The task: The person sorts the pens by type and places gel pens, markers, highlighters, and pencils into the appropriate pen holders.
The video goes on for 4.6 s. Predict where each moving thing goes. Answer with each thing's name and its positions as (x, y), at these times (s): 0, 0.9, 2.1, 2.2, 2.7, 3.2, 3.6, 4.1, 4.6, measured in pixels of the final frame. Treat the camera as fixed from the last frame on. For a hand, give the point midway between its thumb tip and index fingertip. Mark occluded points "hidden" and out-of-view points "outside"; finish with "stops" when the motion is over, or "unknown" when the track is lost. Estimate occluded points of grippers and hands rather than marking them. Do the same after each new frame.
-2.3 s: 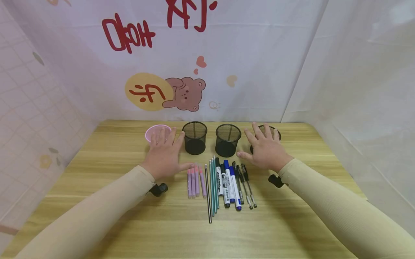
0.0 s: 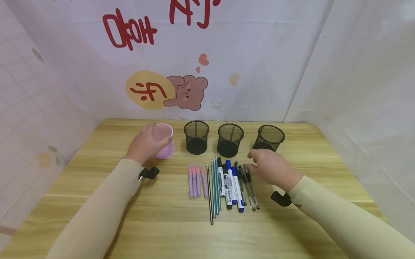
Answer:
black gel pen with clear barrel: (252, 188) (252, 188) (253, 188) (255, 188) (257, 179) (241, 169) (221, 144) (206, 127) (192, 122)
right hand: (249, 163) (249, 171) (248, 171) (248, 171) (247, 162) (237, 147) (229, 129) (221, 117) (208, 116)

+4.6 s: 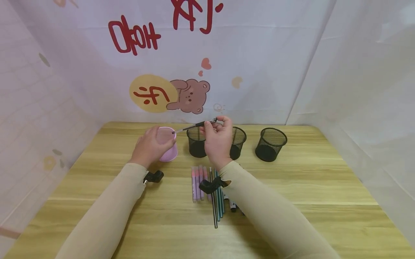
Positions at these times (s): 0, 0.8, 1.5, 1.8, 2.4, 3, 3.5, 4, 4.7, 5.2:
black gel pen with clear barrel: (195, 125) (183, 132) (177, 135) (175, 136) (172, 139) (171, 139) (168, 137) stops
right hand: (211, 119) (196, 125) (189, 129) (187, 130) (184, 132) (183, 133) (182, 134) (201, 134) (243, 161) (245, 173)

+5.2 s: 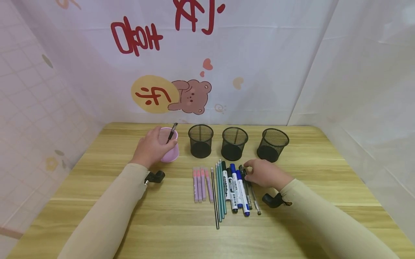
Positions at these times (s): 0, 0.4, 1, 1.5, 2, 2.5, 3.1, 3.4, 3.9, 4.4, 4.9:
black gel pen with clear barrel: (252, 192) (253, 192) (258, 193) (258, 193) (258, 193) (258, 192) (257, 186) (256, 185) (254, 178) (250, 172) (245, 162)
right hand: (247, 174) (247, 176) (251, 175) (252, 176) (251, 176) (251, 175) (250, 169) (250, 166) (250, 159) (251, 152) (252, 145)

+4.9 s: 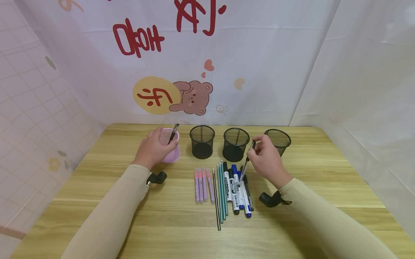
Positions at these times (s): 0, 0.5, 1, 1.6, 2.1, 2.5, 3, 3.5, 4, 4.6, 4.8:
black gel pen with clear barrel: (246, 163) (242, 156) (235, 147) (223, 138) (213, 129) (200, 128) (190, 129) (186, 133) (181, 135) (177, 138) (176, 138)
right hand: (253, 146) (252, 139) (248, 133) (238, 128) (228, 123) (214, 121) (203, 121) (198, 122) (192, 123) (187, 126) (186, 127)

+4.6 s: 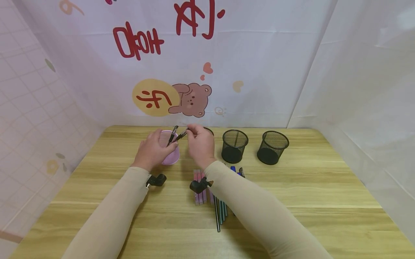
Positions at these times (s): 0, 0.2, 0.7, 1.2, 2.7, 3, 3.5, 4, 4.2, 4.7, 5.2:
right hand: (187, 127) (186, 129) (185, 130) (183, 131) (235, 149) (242, 164) (243, 175) stops

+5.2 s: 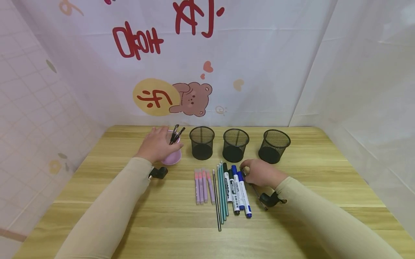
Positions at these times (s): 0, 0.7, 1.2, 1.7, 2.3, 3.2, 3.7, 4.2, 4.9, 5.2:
black gel pen with clear barrel: (255, 189) (255, 189) (251, 181) (237, 172) (216, 160) (201, 135) (196, 127) (190, 130) (181, 136) (178, 139)
right hand: (245, 175) (246, 174) (243, 166) (236, 154) (222, 142) (214, 122) (210, 117) (202, 120) (190, 127) (186, 129)

